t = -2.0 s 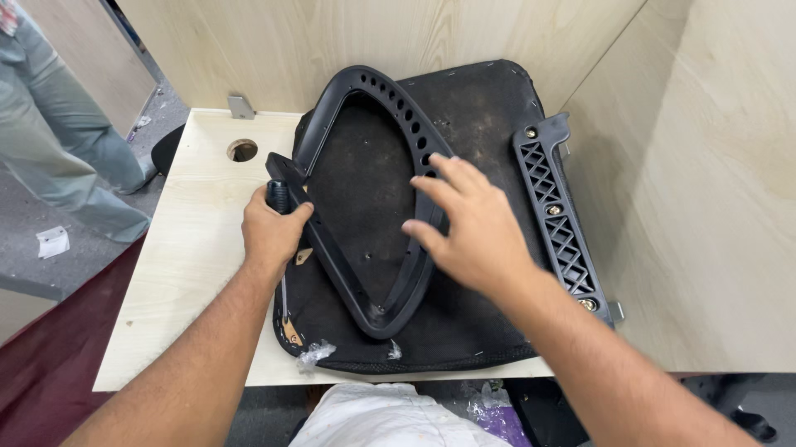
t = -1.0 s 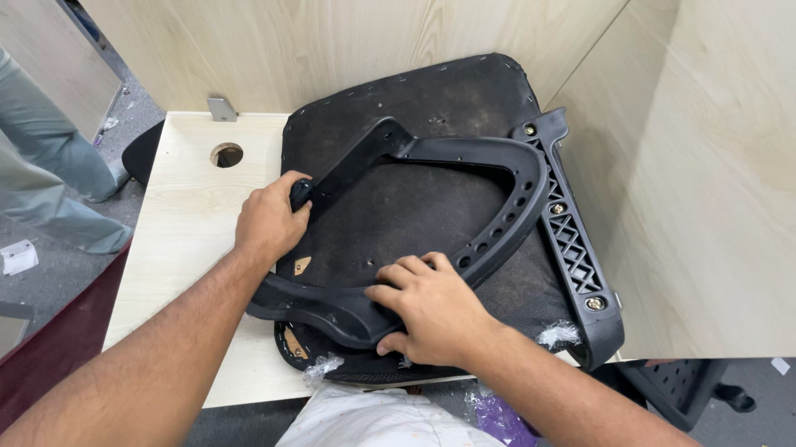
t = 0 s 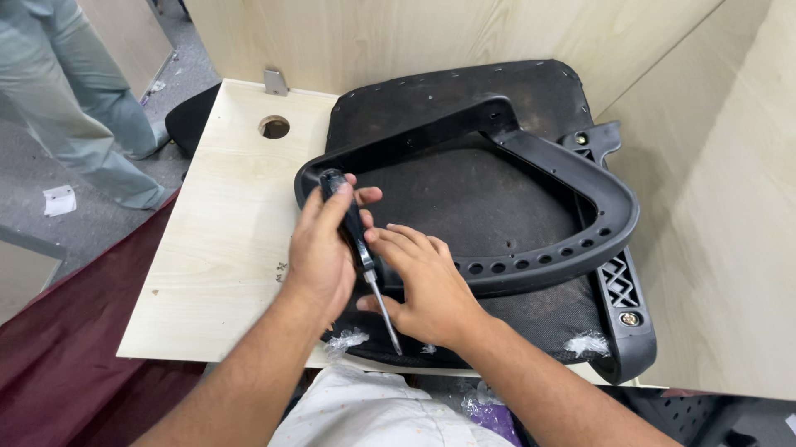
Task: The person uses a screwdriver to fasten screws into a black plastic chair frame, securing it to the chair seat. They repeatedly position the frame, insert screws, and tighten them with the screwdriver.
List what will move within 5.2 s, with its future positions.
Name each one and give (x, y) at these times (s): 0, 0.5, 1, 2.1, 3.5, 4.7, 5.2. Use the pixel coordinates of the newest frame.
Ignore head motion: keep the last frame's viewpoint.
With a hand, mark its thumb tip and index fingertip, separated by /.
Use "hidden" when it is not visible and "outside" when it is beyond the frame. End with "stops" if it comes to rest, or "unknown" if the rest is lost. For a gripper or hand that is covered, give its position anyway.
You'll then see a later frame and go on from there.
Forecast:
black plastic loop armrest frame: (466, 201) (454, 200) (454, 200) (454, 196) (440, 203) (430, 199) (428, 179)
black-handled screwdriver: (358, 248) (415, 205) (410, 204) (505, 159) (553, 175) (529, 176) (542, 173)
small metal screw: hidden hidden (272, 271) (428, 246) (433, 249) hidden hidden
left hand: (340, 185)/(351, 181) (255, 230)/(254, 222) (269, 277)/(267, 275) (439, 245)/(437, 242) (442, 251)/(449, 248) (277, 249)/(285, 257) (339, 216)/(342, 219)
right hand: (360, 302)/(371, 231) (418, 217)/(405, 227) (413, 215)/(400, 226) (514, 168)/(484, 175) (528, 182)/(525, 169) (507, 186)/(509, 175) (523, 174)/(525, 164)

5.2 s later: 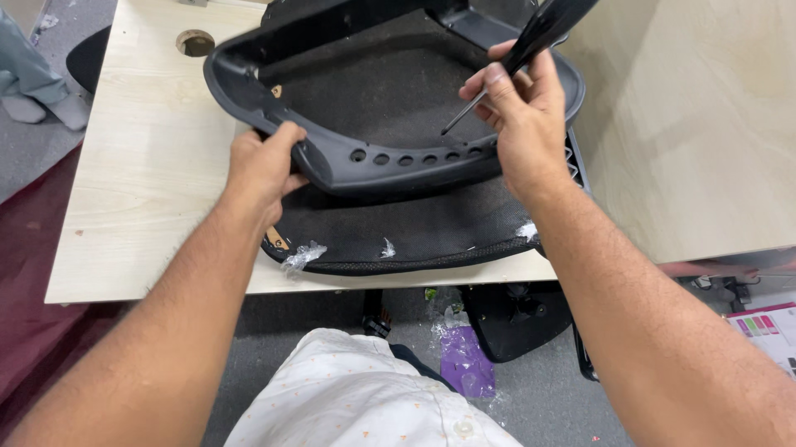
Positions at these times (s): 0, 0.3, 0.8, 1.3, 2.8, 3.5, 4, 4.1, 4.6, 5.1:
black plastic loop armrest frame: (392, 77) (377, 41) (429, 68) (430, 105) (412, 120) (409, 132) (398, 128) (398, 127) (398, 129) (409, 137)
black-handled screwdriver: (512, 62) (544, 25) (469, 98) (431, 192) (392, 200) (549, 147) (473, 136) (471, 137) (463, 138) (475, 136)
small metal screw: hidden hidden hidden hidden (350, 167) (363, 176) (359, 184) (358, 185) (355, 184) (365, 182)
left hand: (297, 130)/(301, 136) (257, 45)/(266, 54) (316, 92)/(316, 98) (309, 133)/(318, 145) (343, 163)/(345, 158) (352, 180)/(357, 175) (350, 184)/(354, 181) (349, 185)/(353, 183) (348, 185)/(353, 181) (356, 182)/(365, 178)
right hand: (493, 64)/(495, 53) outside (452, 120)/(474, 104) (410, 217)/(438, 184) (370, 221)/(405, 201) (501, 138)/(519, 150) (452, 139)/(475, 142) (449, 141)/(473, 143) (445, 139)/(470, 142) (456, 136)/(476, 145)

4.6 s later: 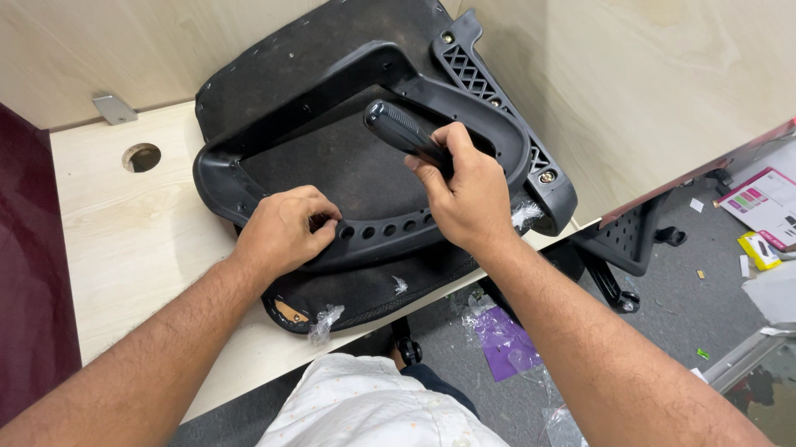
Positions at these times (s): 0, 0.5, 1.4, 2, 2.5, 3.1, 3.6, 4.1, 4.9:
black plastic loop armrest frame: (361, 159) (372, 160) (377, 162) (373, 167) (371, 165) (368, 163) (365, 163) (366, 155) (364, 166)
black-handled screwdriver: (425, 149) (435, 143) (440, 143) (438, 144) (442, 140) (492, 108) (515, 82) (518, 91) outside
small metal screw: (338, 221) (346, 215) (349, 216) stops
left hand: (332, 225)/(335, 219) (338, 219)/(345, 211) (340, 221)/(343, 218) (342, 226)/(348, 214) (344, 221)/(348, 221) (342, 223)/(347, 223) (352, 228)/(352, 236) (342, 227)/(348, 233) (345, 224)/(350, 231)
right hand: (409, 156)/(432, 149) (418, 149)/(439, 150) (423, 149)/(438, 156) (423, 154)/(438, 160) (427, 154)/(439, 157) (478, 117)/(484, 119) (492, 77)/(488, 83) (523, 17)/(522, 31) outside

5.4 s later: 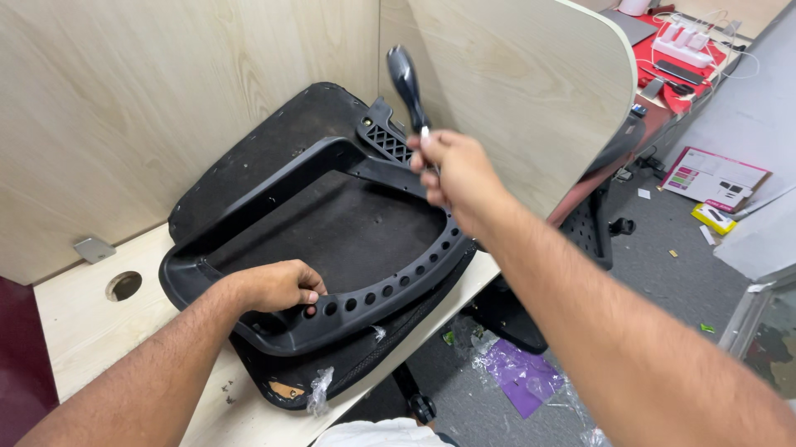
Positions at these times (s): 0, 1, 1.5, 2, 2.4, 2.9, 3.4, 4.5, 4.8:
black plastic loop armrest frame: (321, 246) (334, 246) (345, 253) (427, 197) (448, 191) (444, 201) (439, 206) stops
black-handled screwdriver: (419, 122) (410, 242) (430, 237) (524, 185) (522, 198) (494, 201) (492, 202) (460, 187) (466, 188)
small metal screw: (322, 297) (335, 298) (360, 307) (440, 246) (458, 239) (452, 248) (445, 251) stops
left hand: (320, 298)/(321, 308) (334, 301)/(336, 297) (357, 307)/(356, 308) (440, 249)/(433, 249) (456, 241)/(449, 237) (451, 252)/(437, 250) (437, 254)/(440, 252) (452, 305)/(439, 266) (453, 305)/(437, 258)
right hand: (426, 140)/(411, 148) (415, 257)/(425, 259) (435, 247)/(447, 242) (521, 197)/(525, 203) (532, 211)/(515, 215) (497, 212)/(500, 203) (496, 214)/(498, 207) (456, 205)/(459, 177) (459, 209)/(463, 181)

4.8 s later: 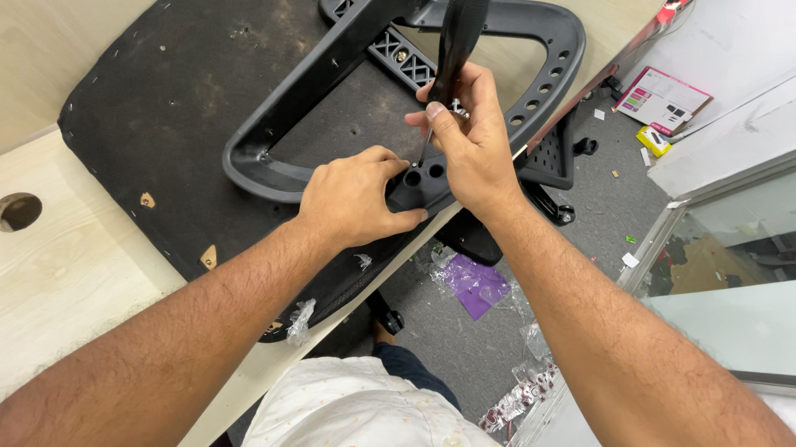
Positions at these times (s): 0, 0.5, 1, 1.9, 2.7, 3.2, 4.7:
black-handled screwdriver: (445, 77) (458, 69) (434, 76) (424, 82) (418, 79) (397, 88) (390, 85)
small metal screw: (414, 165) (415, 164) (414, 165) (414, 164) (407, 164) (403, 163) (397, 166)
right hand: (435, 104)/(443, 67) (450, 79)/(457, 53) (429, 92)/(431, 66) (410, 110)/(454, 31) (405, 61)/outside (362, 62)/(358, 16) (380, 30)/(361, 1)

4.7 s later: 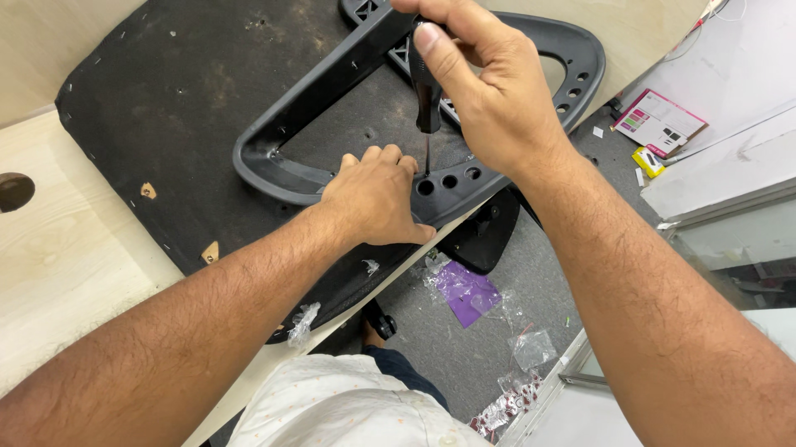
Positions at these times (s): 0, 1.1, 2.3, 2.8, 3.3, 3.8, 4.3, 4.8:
black-handled screwdriver: (428, 94) (422, 107) (436, 110) (448, 108) (434, 112) (411, 97) (431, 111) (428, 117)
right hand: (426, 38)/(408, 7) (420, 70)/(405, 37) (415, 78)/(399, 42) (430, 67)/(429, 41) (401, 70)/(403, 50) (388, 95)/(380, 59) (417, 89)/(408, 40) (405, 84)/(400, 51)

